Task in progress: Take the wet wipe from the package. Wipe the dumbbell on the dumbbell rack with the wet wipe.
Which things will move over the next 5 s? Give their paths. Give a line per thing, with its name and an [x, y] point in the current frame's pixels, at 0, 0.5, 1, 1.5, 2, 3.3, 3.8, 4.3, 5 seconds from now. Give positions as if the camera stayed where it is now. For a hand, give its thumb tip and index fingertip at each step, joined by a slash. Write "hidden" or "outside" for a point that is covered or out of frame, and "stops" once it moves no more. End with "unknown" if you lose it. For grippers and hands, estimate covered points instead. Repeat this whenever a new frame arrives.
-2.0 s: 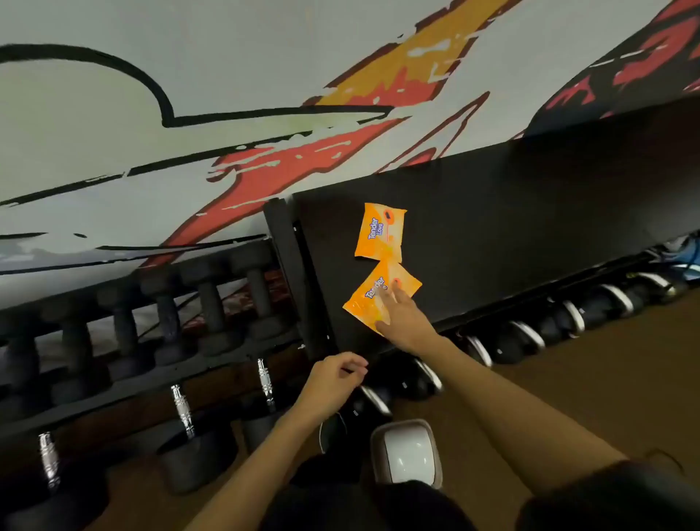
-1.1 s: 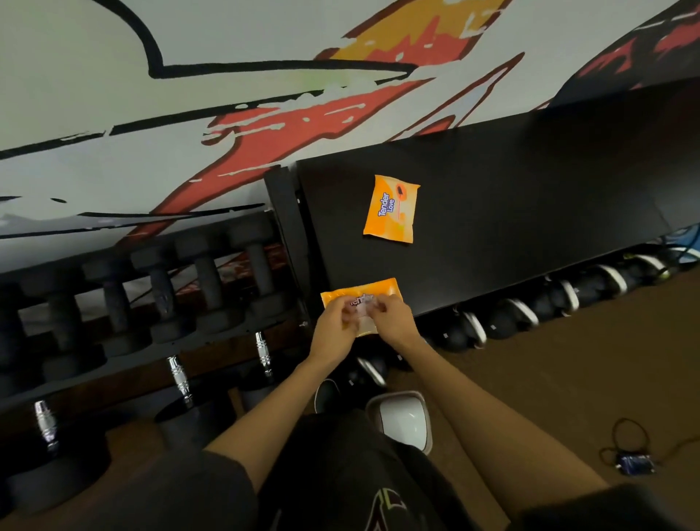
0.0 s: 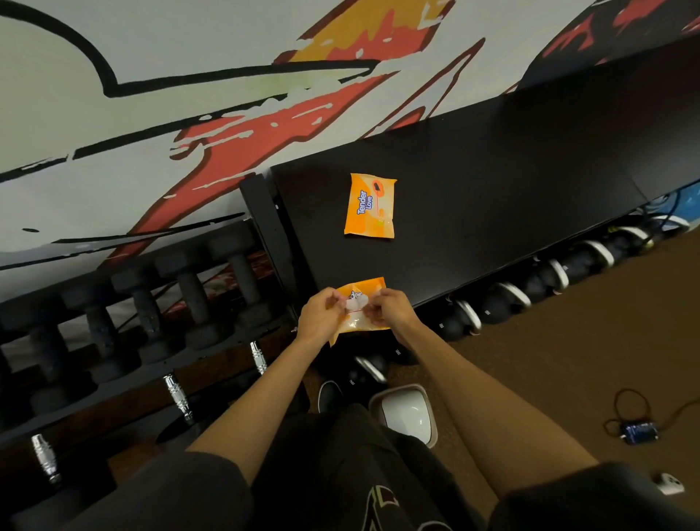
orange wet wipe package: [360, 307] [361, 292] [360, 298] [377, 291] [397, 283] stops
white wet wipe: [355, 302] [349, 281] [349, 290] [344, 286] [353, 340] [268, 480] [163, 412] [133, 437] [119, 387]
left hand: [342, 304]/[346, 307] [314, 271]/[320, 278] [332, 283]/[339, 292] [306, 261]/[318, 268] [340, 290]/[345, 301] [212, 481]/[199, 440] [122, 446]/[119, 401] [118, 431]/[133, 418] [105, 373]/[113, 346]
right hand: [376, 309]/[369, 308] [387, 292]/[380, 296] [360, 292]/[368, 298] [373, 316]/[388, 276] [357, 314]/[340, 291] [316, 459]/[305, 435] [179, 405]/[177, 394] [126, 404]/[141, 391] [124, 384]/[151, 355]

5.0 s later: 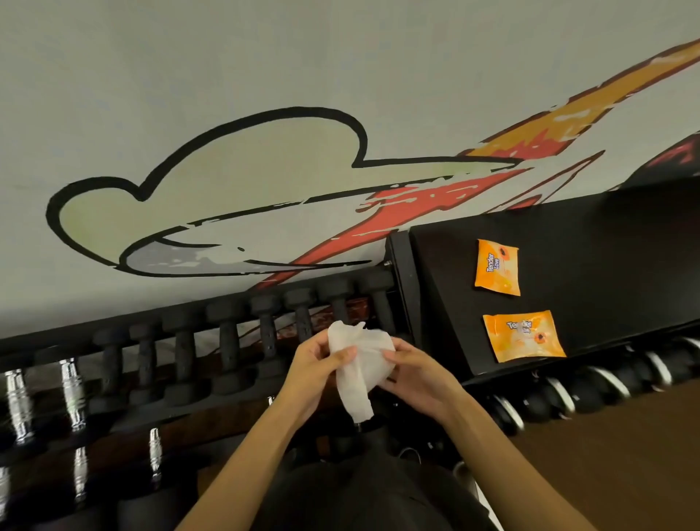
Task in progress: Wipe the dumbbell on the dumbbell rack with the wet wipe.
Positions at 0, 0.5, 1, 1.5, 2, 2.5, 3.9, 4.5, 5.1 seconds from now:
white wet wipe: [360, 363] [378, 363] [393, 363] [396, 335] [386, 298] [392, 319] [374, 303] [384, 318] [387, 325]
left hand: [357, 349]/[356, 332] [356, 356]/[354, 354] [366, 358]/[367, 356] [371, 337]/[367, 323] [387, 325]/[382, 298] [390, 338]/[392, 325] [394, 357]/[393, 329] stops
right hand: [380, 358]/[369, 347] [402, 352]/[396, 335] [421, 343]/[418, 326] [420, 329]/[408, 317] [385, 319]/[382, 298] [398, 338]/[397, 322] [383, 318]/[373, 314] [389, 323]/[381, 321] [392, 326]/[387, 324]

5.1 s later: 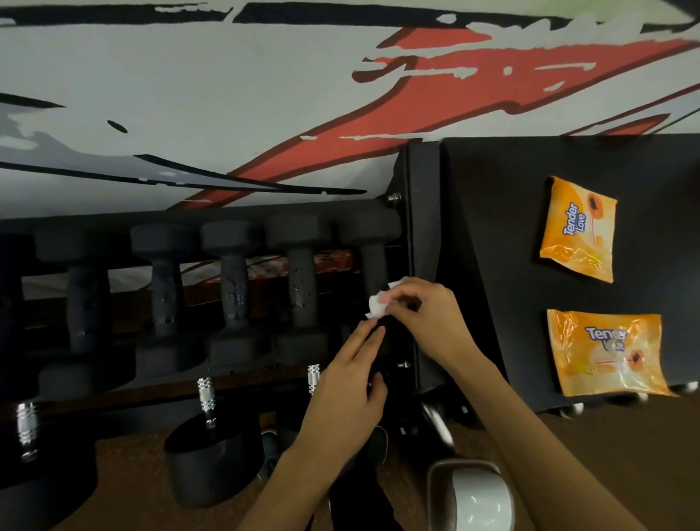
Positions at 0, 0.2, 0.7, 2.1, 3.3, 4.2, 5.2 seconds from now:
white wet wipe: [380, 303] [387, 268] [383, 301] [385, 284] [369, 265] [375, 302] [394, 269]
right hand: [387, 305]/[380, 301] [393, 256]/[390, 253] [395, 303]/[389, 293] [401, 287]/[391, 278] [379, 265]/[374, 254] [385, 307]/[381, 297] [388, 265]/[389, 270]

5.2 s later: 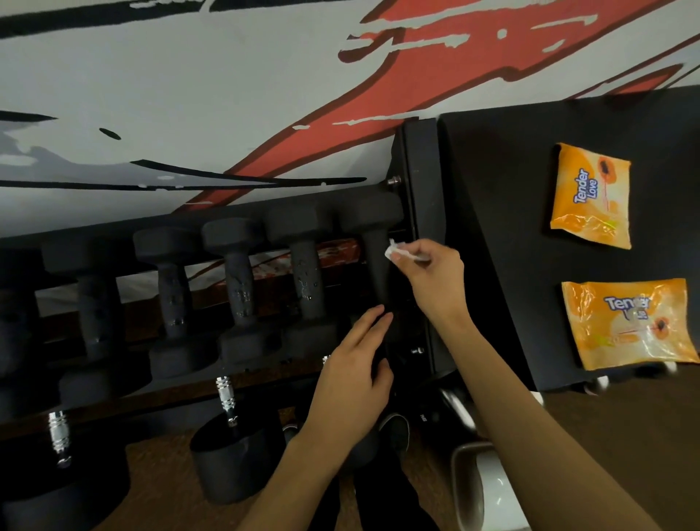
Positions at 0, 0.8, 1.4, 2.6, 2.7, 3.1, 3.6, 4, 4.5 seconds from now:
white wet wipe: [398, 253] [398, 278] [394, 279] [301, 270] [304, 277] [304, 315] [317, 255] [317, 302] [316, 258]
left hand: [388, 357]/[395, 307] [386, 355]/[394, 306] [363, 354]/[374, 317] [291, 285]/[299, 251] [290, 298]/[298, 255] [298, 322]/[317, 306] [309, 354]/[315, 321] stops
right hand: [392, 249]/[393, 255] [398, 288]/[395, 278] [391, 292]/[391, 275] [343, 318]/[330, 309] [340, 315]/[328, 303] [312, 330]/[304, 311] [322, 254]/[319, 247] [321, 312]/[315, 303] [323, 268]/[321, 264]

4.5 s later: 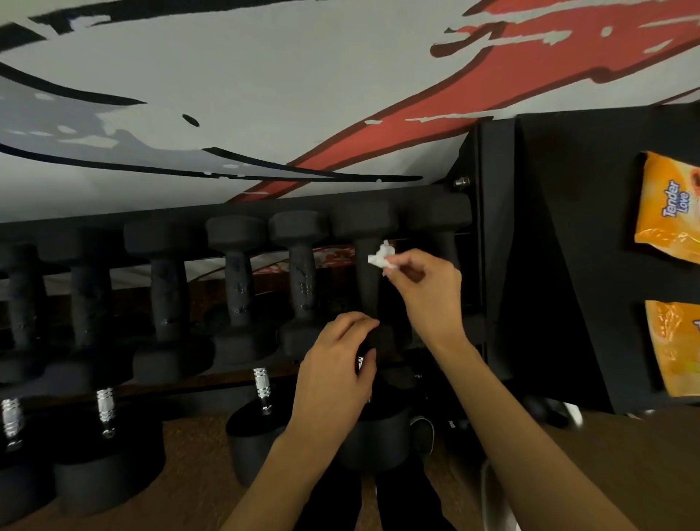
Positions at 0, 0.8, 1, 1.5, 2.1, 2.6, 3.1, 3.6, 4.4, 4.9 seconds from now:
white wet wipe: [382, 256] [356, 263] [364, 293] [355, 274] [354, 269] [379, 252] [382, 299] [363, 282] [359, 298] [359, 283]
left hand: [375, 349]/[379, 320] [371, 351]/[381, 316] [371, 354]/[383, 317] [368, 354]/[382, 316] [366, 355]/[380, 317] [368, 355]/[382, 317] [369, 355]/[381, 316] [368, 357]/[380, 320] [362, 356]/[378, 318] [358, 357]/[377, 319]
right hand: [389, 268]/[387, 263] [362, 265]/[353, 254] [369, 302]/[354, 290] [356, 272]/[350, 270] [365, 264]/[358, 255] [388, 249]/[382, 247] [397, 305]/[390, 303] [379, 281]/[369, 274] [368, 306]/[358, 295] [370, 285]/[361, 270]

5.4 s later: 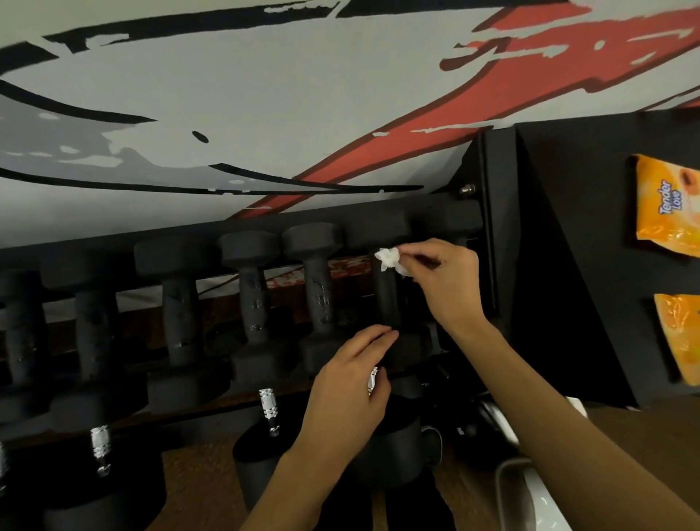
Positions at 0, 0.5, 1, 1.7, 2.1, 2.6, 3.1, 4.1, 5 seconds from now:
white wet wipe: [390, 261] [380, 311] [333, 329] [315, 299] [320, 306] [313, 283] [320, 282] [312, 271] [313, 291]
left hand: [385, 366]/[400, 326] [374, 350]/[373, 309] [314, 339]/[309, 323] [319, 353]/[318, 315] [321, 323]/[321, 284] [327, 365]/[324, 320] [324, 360]/[320, 315] [320, 358]/[327, 333] [300, 291]/[303, 272]
right hand: [403, 258]/[399, 246] [393, 320]/[384, 295] [361, 328]/[362, 322] [330, 300]/[326, 295] [322, 322]/[319, 307] [325, 281]/[319, 276] [333, 280]/[336, 284] [327, 265]/[327, 270] [347, 305]/[334, 285]

